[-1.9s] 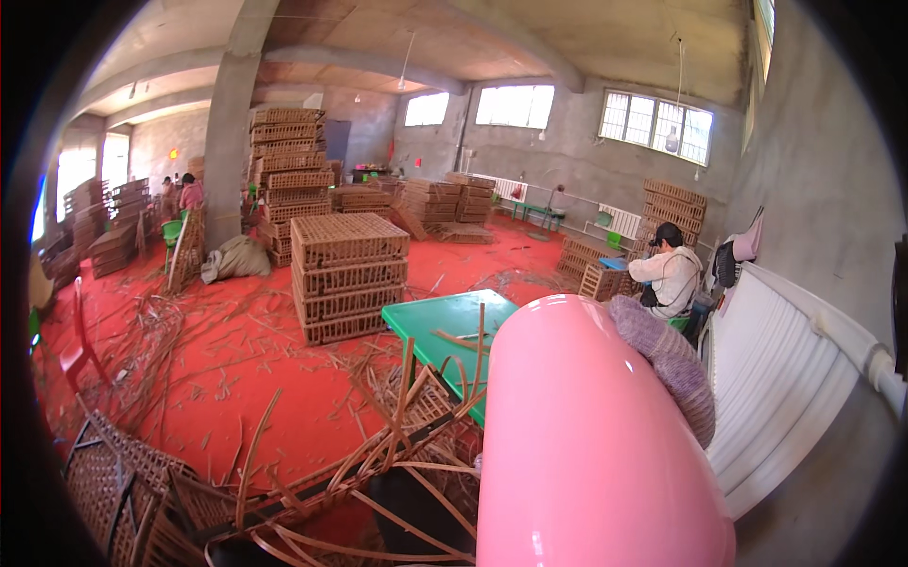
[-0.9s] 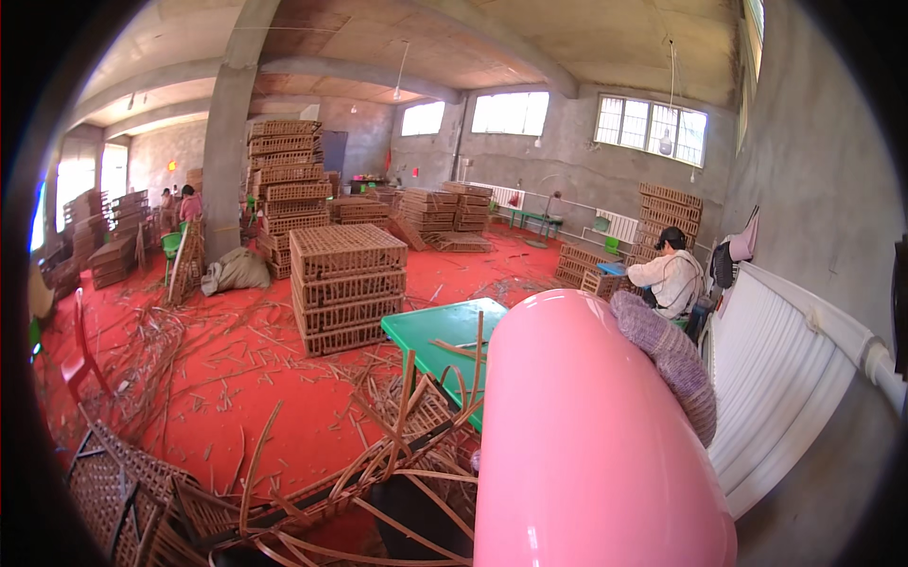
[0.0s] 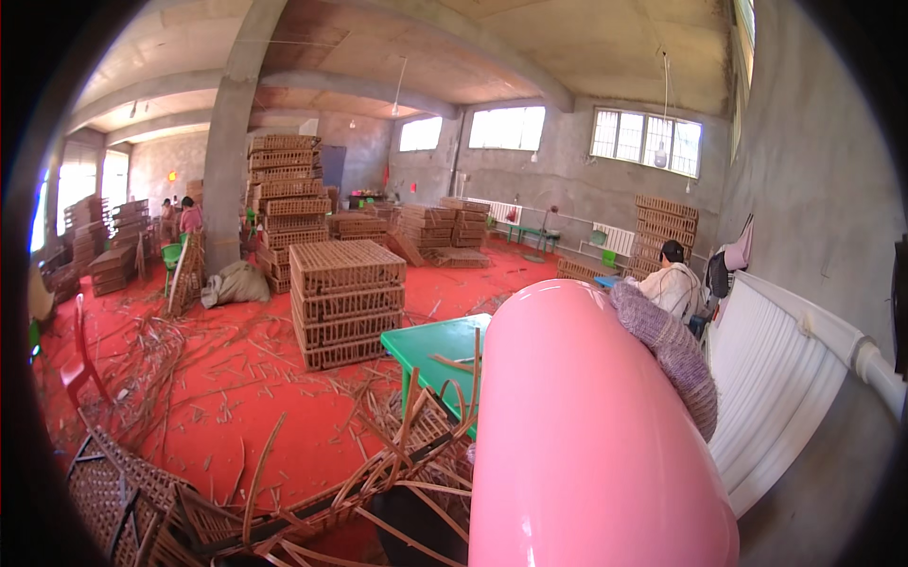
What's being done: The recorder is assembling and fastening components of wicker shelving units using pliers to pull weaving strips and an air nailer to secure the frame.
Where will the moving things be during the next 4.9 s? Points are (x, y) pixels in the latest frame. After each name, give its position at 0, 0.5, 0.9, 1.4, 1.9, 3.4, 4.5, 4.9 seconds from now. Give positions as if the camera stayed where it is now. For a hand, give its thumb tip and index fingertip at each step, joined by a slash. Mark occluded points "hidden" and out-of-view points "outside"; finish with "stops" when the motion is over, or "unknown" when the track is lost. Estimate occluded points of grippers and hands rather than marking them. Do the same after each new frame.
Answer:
pink thermos bottle: (592, 428) (589, 435) (561, 486) (624, 430) (672, 483) hidden hidden hidden
partly woven wicker shelf with black frame: (338, 499) (338, 499) (338, 499) (338, 499) (338, 499) (300, 486) (287, 457) (291, 439)
left hand: outside outside outside outside outside (226, 492)/(212, 464) outside outside
right hand: (574, 444)/(610, 362) (564, 466)/(604, 377) (550, 501)/(587, 419) (595, 446)/(635, 424) (647, 490)/(683, 491) (375, 454)/(367, 419) (319, 377)/(331, 369) (315, 372)/(329, 360)

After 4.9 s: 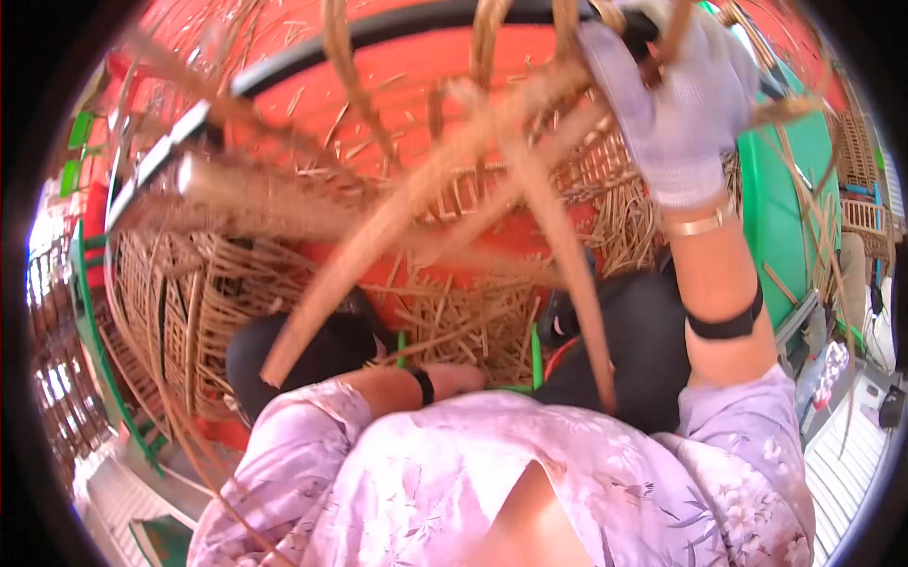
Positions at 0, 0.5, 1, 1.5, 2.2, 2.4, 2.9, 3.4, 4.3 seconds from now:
partly woven wicker shelf with black frame: (433, 120) (416, 161) (402, 194) (464, 264) (382, 291) (366, 301) (419, 264) (447, 198) (436, 361)
left hand: (479, 403)/(478, 396) (473, 357)/(471, 346) (370, 473)/(365, 449) (229, 422)/(200, 406) (208, 349)/(184, 331) (212, 370)/(192, 360) (276, 377)/(245, 362) (281, 350)/(249, 314) (343, 448)/(346, 438)
right hand: (586, 31)/(647, 19) (580, 52)/(632, 26) (635, 188)/(658, 141) (620, 278)/(656, 265) (637, 276)/(684, 267) (630, 273)/(677, 273) (683, 230)/(698, 243) (709, 149)/(714, 152) (825, 463)/(861, 440)

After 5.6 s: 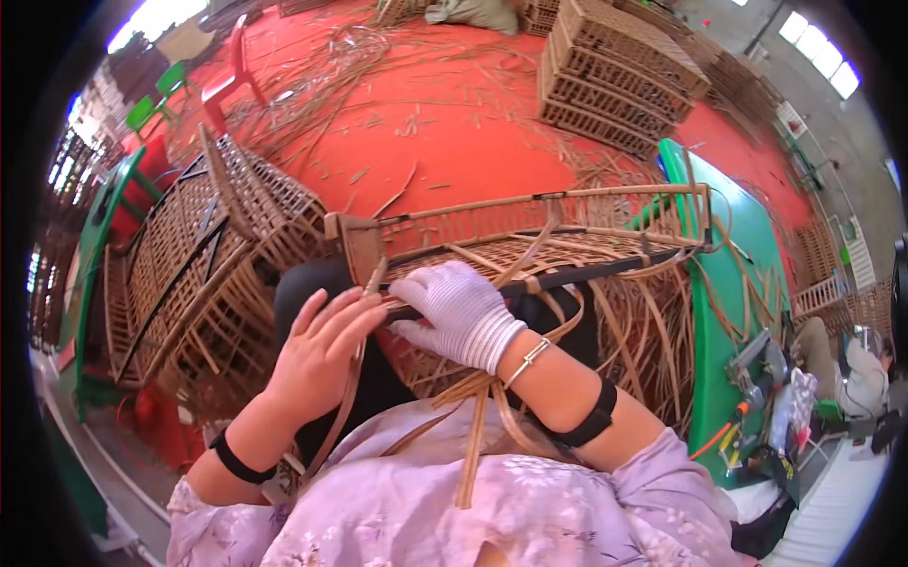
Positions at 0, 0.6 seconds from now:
partly woven wicker shelf with black frame: (528, 252) (518, 234)
left hand: (370, 358)/(394, 335) (302, 228)/(306, 210)
right hand: (400, 326)/(405, 296) (605, 314)/(624, 276)

